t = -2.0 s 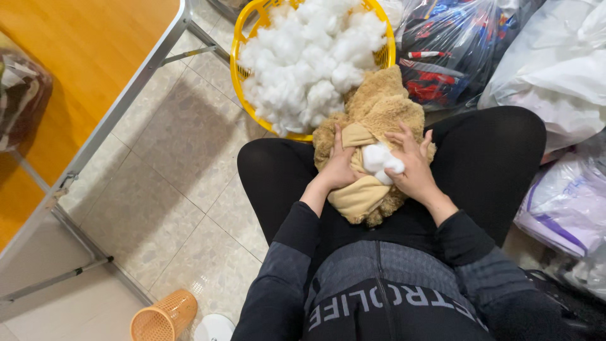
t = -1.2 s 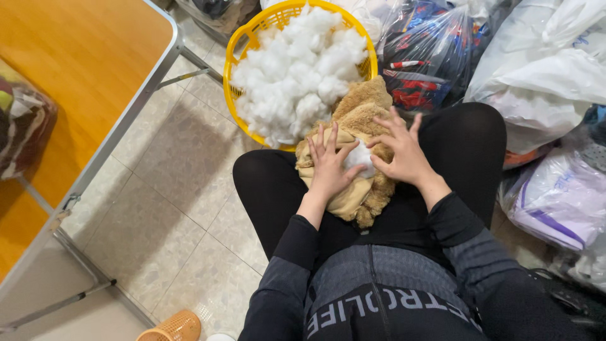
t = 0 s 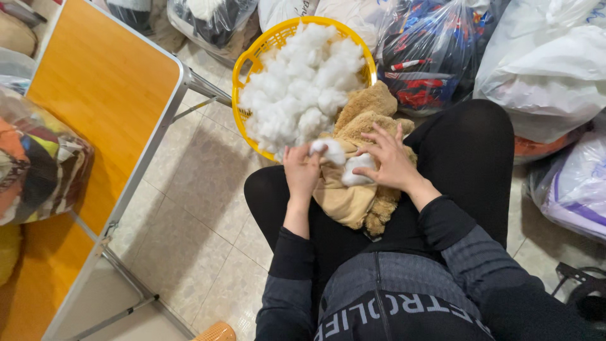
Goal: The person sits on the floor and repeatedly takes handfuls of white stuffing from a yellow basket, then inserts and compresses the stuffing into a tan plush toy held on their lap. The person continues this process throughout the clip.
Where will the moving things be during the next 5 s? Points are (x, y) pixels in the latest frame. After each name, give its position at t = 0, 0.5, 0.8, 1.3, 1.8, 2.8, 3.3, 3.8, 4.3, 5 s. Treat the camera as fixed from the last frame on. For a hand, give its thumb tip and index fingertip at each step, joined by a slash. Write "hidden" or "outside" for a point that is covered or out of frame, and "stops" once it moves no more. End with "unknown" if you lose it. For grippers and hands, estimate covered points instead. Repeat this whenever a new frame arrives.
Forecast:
tan plush toy: (364, 159) (357, 163) (359, 162) (353, 166) (349, 167) (357, 163) stops
white stuffing clump: (328, 151) (285, 121) hidden hidden hidden hidden hidden hidden hidden hidden
white stuffing clump: hidden hidden (353, 174) (352, 170) (345, 172) (292, 138) hidden hidden hidden hidden
left hand: (320, 150)/(318, 147) (296, 122)/(273, 110) (338, 168)/(333, 160) (346, 181)/(347, 179) (348, 181)/(341, 170) (301, 135)/(289, 125) (359, 182)/(350, 163) (347, 176)/(349, 172) (340, 177)/(340, 168) (337, 172)/(344, 167)
right hand: (355, 172)/(361, 158) (357, 165)/(360, 162) (357, 166)/(362, 163) (352, 184)/(351, 169) (358, 173)/(353, 170) (362, 182)/(355, 163) (363, 169)/(362, 170) (358, 181)/(357, 157) (362, 169)/(364, 171) (352, 180)/(353, 160)

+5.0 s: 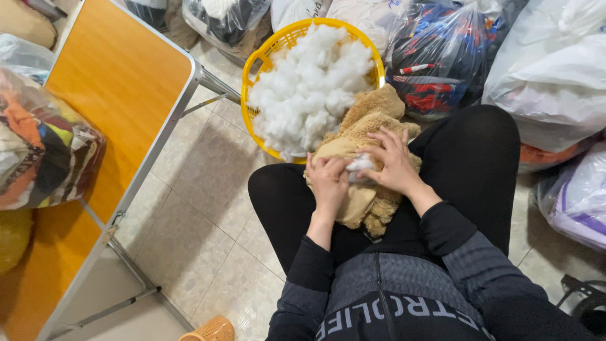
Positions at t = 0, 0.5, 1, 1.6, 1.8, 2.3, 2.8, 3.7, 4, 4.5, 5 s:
white stuffing clump: (358, 166) (313, 141) (282, 108) hidden hidden hidden hidden hidden hidden hidden hidden
white stuffing clump: hidden (358, 165) (356, 166) (361, 174) (359, 174) (289, 131) (271, 91) hidden hidden hidden hidden
left hand: (344, 168)/(351, 163) (303, 150)/(302, 136) (296, 110)/(268, 96) (362, 186)/(363, 157) (352, 182)/(358, 166) (299, 132)/(301, 138) (284, 100)/(278, 92) (355, 180)/(350, 160) (355, 177)/(356, 162) (342, 171)/(347, 161) (343, 162)/(343, 149)
right hand: (359, 176)/(360, 156) (368, 170)/(368, 162) (373, 169)/(363, 166) (369, 171)/(360, 168) (366, 177)/(357, 171) (356, 168)/(355, 147) (357, 168)/(353, 153) (365, 169)/(365, 169) (365, 167)/(361, 169) (360, 166)/(360, 163) (361, 165)/(362, 146)

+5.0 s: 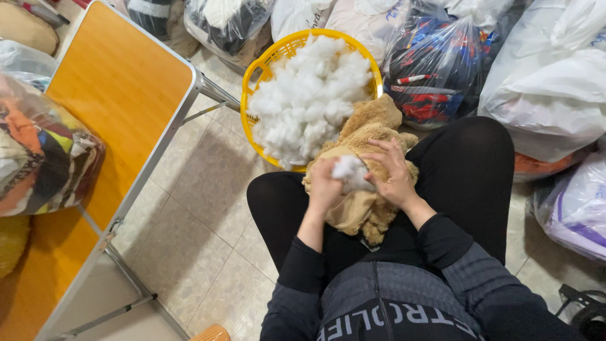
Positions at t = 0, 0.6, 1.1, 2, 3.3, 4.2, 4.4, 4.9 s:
white stuffing clump: (348, 170) (301, 81) hidden hidden hidden hidden hidden hidden
white stuffing clump: hidden hidden hidden (364, 183) (340, 172) (273, 103) (265, 86) hidden
left hand: (345, 172)/(345, 159) (312, 82)/(293, 83) (330, 132)/(331, 124) (353, 182)/(356, 170) (335, 178)/(330, 171) (291, 106)/(276, 105) (282, 83)/(267, 86) (308, 92)/(301, 84)
right hand: (363, 176)/(363, 157) (359, 171)/(361, 157) (364, 179)/(364, 167) (372, 190)/(370, 177) (376, 194)/(386, 178) (387, 180)/(392, 175) (385, 180)/(390, 179) (377, 174)/(375, 173)

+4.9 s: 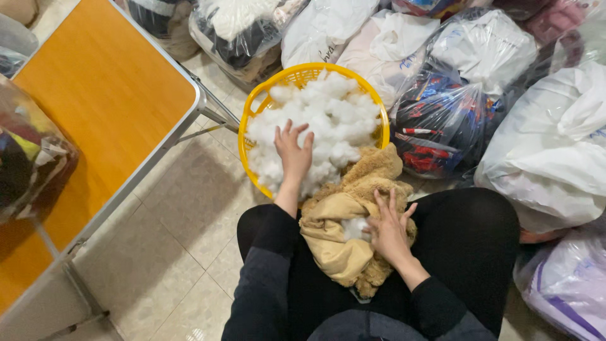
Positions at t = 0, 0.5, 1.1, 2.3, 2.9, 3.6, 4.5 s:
tan plush toy: (358, 222) (362, 228) (353, 239) (360, 246) (362, 246) (354, 236) (361, 238)
white stuffing clump: hidden (360, 235) (358, 243) (349, 240) (353, 232) (303, 94) hidden
left hand: (312, 136)/(306, 127) (363, 252)/(360, 224) (343, 254)/(349, 240) (331, 240)/(329, 234) (345, 242)/(336, 223) (329, 203)/(306, 188) (350, 235)/(350, 231)
right hand: (370, 231)/(369, 230) (373, 235)/(370, 239) (365, 258)/(364, 229) (364, 255)/(366, 231) (369, 239)/(361, 227) (302, 103)/(306, 100) (375, 237)/(378, 227)

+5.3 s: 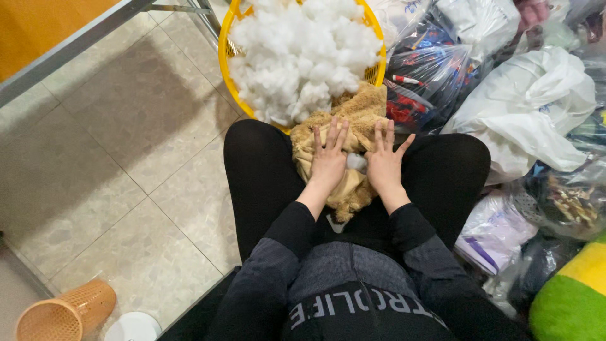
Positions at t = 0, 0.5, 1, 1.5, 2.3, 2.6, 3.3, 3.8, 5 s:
white stuffing clump: (355, 162) (361, 163) (363, 146) (349, 134) (362, 122) (353, 38) hidden hidden hidden
left hand: (338, 160)/(335, 157) (353, 152)/(348, 155) (356, 166)/(355, 154) (343, 144)/(343, 141) (337, 132)/(336, 127) (336, 129)/(334, 124) (337, 136)/(335, 133) (343, 156)/(344, 154) (335, 163)/(332, 155)
right hand: (367, 157)/(372, 151) (378, 168)/(373, 163) (363, 158)/(359, 152) (358, 165)/(373, 135) (364, 125)/(368, 121) (344, 28)/(343, 44) (353, 133)/(356, 125) (359, 169)/(367, 154) (362, 166)/(371, 160)

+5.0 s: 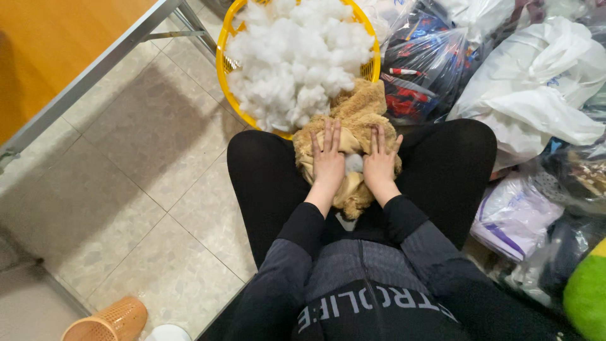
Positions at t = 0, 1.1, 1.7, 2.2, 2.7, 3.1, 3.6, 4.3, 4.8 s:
white stuffing clump: (353, 163) (362, 157) (356, 152) (355, 151) (352, 156) (354, 158) (355, 157) (350, 153) (357, 149)
left hand: (338, 159)/(334, 152) (351, 153)/(343, 152) (353, 164)/(351, 156) (343, 160)/(339, 161) (361, 171)/(356, 143) (349, 153)/(340, 151) (360, 164)/(351, 145) (340, 141)/(336, 146) (345, 144)/(339, 145)
right hand: (365, 159)/(374, 151) (379, 162)/(375, 156) (360, 161)/(361, 151) (359, 171)/(371, 149) (365, 161)/(365, 155) (357, 173)/(366, 151) (373, 164)/(368, 156) (367, 165)/(369, 156) (341, 167)/(354, 140)

